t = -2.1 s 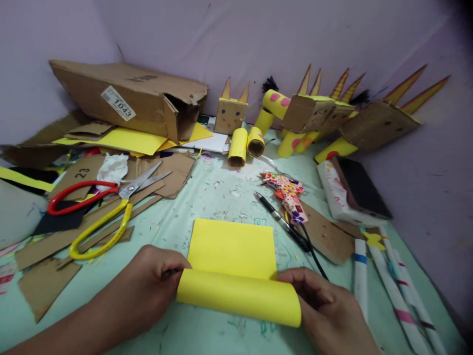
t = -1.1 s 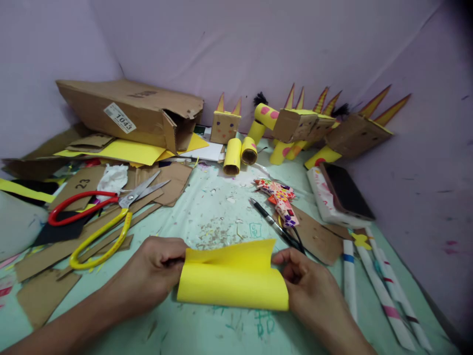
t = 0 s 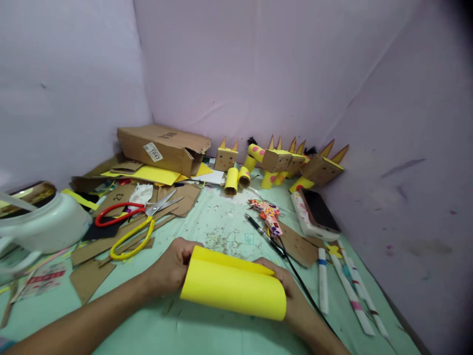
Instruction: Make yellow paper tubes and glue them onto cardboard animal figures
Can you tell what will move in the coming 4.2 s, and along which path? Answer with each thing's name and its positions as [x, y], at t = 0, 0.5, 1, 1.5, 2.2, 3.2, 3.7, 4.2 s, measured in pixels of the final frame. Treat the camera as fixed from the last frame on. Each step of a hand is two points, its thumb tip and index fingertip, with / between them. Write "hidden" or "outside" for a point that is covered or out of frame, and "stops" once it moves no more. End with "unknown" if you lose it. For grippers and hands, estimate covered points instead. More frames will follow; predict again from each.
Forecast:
yellow paper sheet rolled into a tube: [234, 285] [234, 293] [240, 288] [238, 267] [234, 274] [245, 288] [280, 263] hidden
left hand: [216, 280]/[205, 279] [218, 280]/[191, 287] [217, 275]/[202, 283] [212, 260]/[212, 270] [207, 272]/[201, 274] [209, 268]/[210, 276] [196, 239]/[210, 256] unknown
right hand: [250, 301]/[249, 283] [251, 296]/[248, 294] [255, 299]/[256, 292] [255, 276]/[252, 283] [259, 275]/[254, 279] [260, 290]/[255, 278] [286, 271]/[263, 261] unknown

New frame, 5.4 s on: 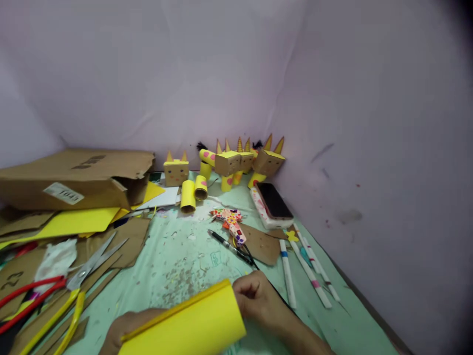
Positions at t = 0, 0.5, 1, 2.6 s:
yellow paper sheet rolled into a tube: [188, 323] [157, 336] outside [183, 348]
right hand: [227, 299]/[228, 314] [249, 284]/[233, 306] [218, 350]/[205, 342] [309, 252]/[305, 248]

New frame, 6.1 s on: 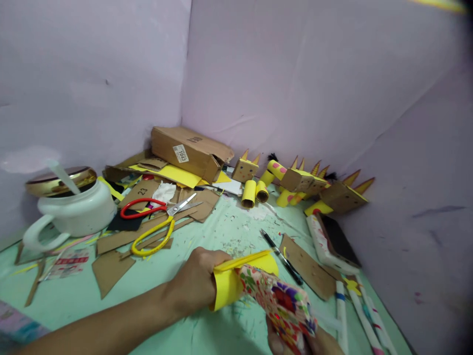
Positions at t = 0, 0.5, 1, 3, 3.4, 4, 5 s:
yellow paper sheet rolled into a tube: [236, 276] [241, 277] [241, 279] [252, 303] [259, 317] [261, 308] [268, 314]
floral patterned hot glue gun: hidden hidden [309, 287] [299, 232] stops
left hand: [239, 286]/[236, 282] [246, 287]/[239, 281] [243, 289]/[242, 278] [245, 306]/[239, 304] unknown

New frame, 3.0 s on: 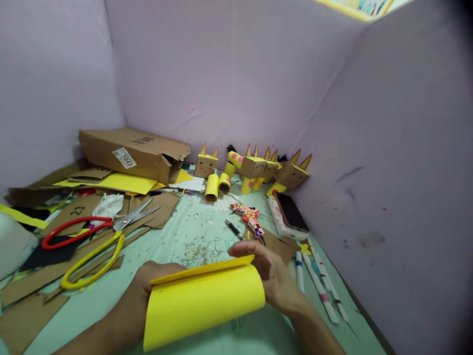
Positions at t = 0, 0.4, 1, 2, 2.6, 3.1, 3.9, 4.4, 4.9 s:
yellow paper sheet rolled into a tube: [205, 300] [211, 312] [214, 302] [219, 305] [212, 308] [227, 272] [207, 267] [214, 261] [218, 261]
right hand: [237, 285]/[234, 252] [236, 293]/[241, 285] [233, 293]/[236, 285] [236, 284]/[242, 283] [241, 289]/[255, 288] [253, 277]/[261, 281] [218, 303]/[210, 315] [252, 262]/[251, 240] [237, 272]/[238, 255]

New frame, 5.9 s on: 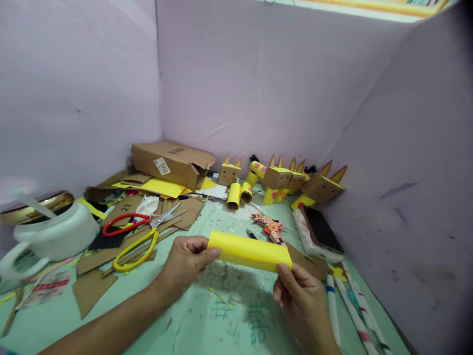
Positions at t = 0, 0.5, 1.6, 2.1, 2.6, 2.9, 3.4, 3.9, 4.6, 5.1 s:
yellow paper sheet rolled into a tube: [249, 251] [246, 253] [248, 257] [228, 237] [225, 243] [225, 244] [221, 240] [221, 238] [223, 240] [221, 242]
floral patterned hot glue gun: [270, 227] [270, 227] [270, 227] [270, 227] [267, 222] [297, 209] [295, 253] [269, 270] [253, 277] [252, 284]
left hand: [224, 249]/[212, 264] [220, 241]/[209, 257] [227, 261]/[225, 272] [217, 252]/[217, 257] [207, 256]/[225, 252] [208, 255]/[223, 254] [202, 254]/[220, 253] [210, 258]/[220, 249] [213, 254]/[223, 248] [206, 259]/[219, 255]
right hand: [277, 263]/[271, 273] [282, 258]/[270, 271] [268, 263]/[261, 273] [295, 248]/[290, 247] [268, 231]/[273, 235] [283, 226]/[285, 227] [287, 277]/[287, 283] [268, 293]/[259, 272] [253, 298]/[248, 279] [253, 302]/[246, 283]

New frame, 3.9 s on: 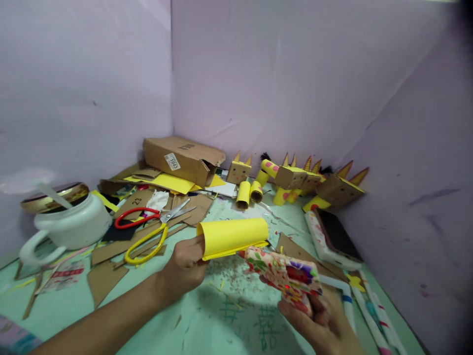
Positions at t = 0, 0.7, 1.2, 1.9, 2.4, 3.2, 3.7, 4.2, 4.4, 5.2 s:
floral patterned hot glue gun: [285, 275] [268, 281] [267, 289] [266, 291] [266, 290] [276, 278] [284, 268] [293, 262] [298, 262] [304, 256]
left hand: [222, 258]/[232, 249] [224, 254]/[235, 248] [217, 258]/[231, 255] [216, 259]/[229, 260] [213, 258]/[229, 261] [220, 258]/[233, 248] [212, 254]/[225, 257] [215, 252]/[222, 257] [216, 249]/[224, 253] [217, 244]/[221, 248]
right hand: [283, 299]/[272, 275] [267, 303]/[260, 282] [267, 307]/[258, 286] [267, 309]/[256, 288] [267, 307]/[259, 285] [275, 294]/[266, 275] [280, 287]/[270, 281] [289, 280]/[282, 273] [292, 278]/[286, 272] [299, 271]/[294, 266]

